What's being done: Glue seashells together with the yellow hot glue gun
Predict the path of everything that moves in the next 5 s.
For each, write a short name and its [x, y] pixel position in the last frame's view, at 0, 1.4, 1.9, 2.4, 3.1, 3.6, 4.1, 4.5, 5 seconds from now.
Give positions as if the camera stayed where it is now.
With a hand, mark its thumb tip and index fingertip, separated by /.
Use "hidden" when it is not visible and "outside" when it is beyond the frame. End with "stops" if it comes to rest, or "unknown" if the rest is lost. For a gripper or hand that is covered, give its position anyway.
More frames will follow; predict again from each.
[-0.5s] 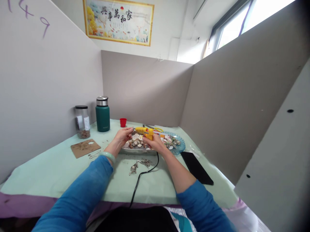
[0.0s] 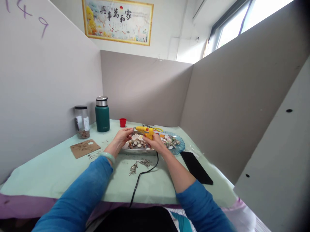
yellow hot glue gun: [146, 132] [121, 139] stops
small grayish seashell: [133, 130] [136, 123] [142, 129] [142, 130] [141, 130] [140, 129] [141, 130] stops
left hand: [135, 130]/[134, 130] [138, 124]/[136, 124] [143, 130]/[141, 131] [143, 132]/[141, 132] [143, 131]/[141, 132] [142, 130]/[141, 130] [143, 131]/[141, 132] [143, 132]/[141, 132] [143, 134]/[141, 133]

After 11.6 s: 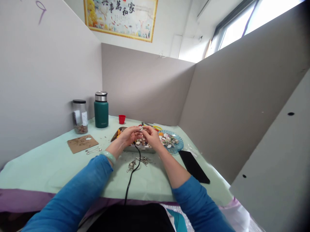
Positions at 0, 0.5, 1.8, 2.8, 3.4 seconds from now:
right hand: [142, 130]/[142, 129] [142, 131]/[141, 129] [145, 131]/[143, 127] [141, 133]/[142, 131] [157, 132]/[157, 133]

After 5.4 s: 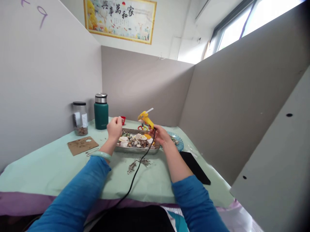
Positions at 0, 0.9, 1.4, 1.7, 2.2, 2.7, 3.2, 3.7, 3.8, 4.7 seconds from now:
yellow hot glue gun: [146, 119] [150, 121] [152, 123] [152, 123] [153, 124] [152, 124] [156, 123] stops

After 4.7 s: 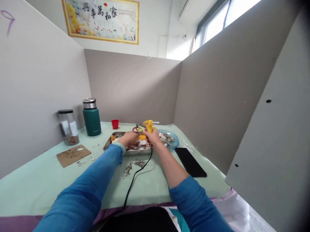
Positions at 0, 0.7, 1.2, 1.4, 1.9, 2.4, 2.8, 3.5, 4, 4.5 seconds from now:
large flat white seashell: hidden hidden hidden hidden hidden hidden [135, 133] [138, 132] [138, 131] [149, 128]

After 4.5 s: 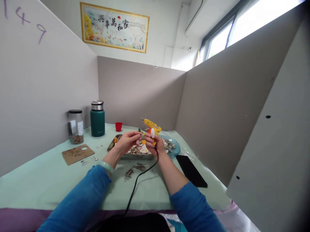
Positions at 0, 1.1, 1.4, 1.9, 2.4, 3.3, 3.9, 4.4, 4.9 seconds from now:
large flat white seashell: [153, 133] [139, 134] [139, 134] [140, 135] [139, 137] [139, 138] [139, 136] stops
right hand: [152, 136]/[152, 132] [142, 136]/[145, 132] [142, 136]/[144, 133] [143, 138]/[146, 135] [145, 135]/[148, 133] [144, 135]/[147, 132] stops

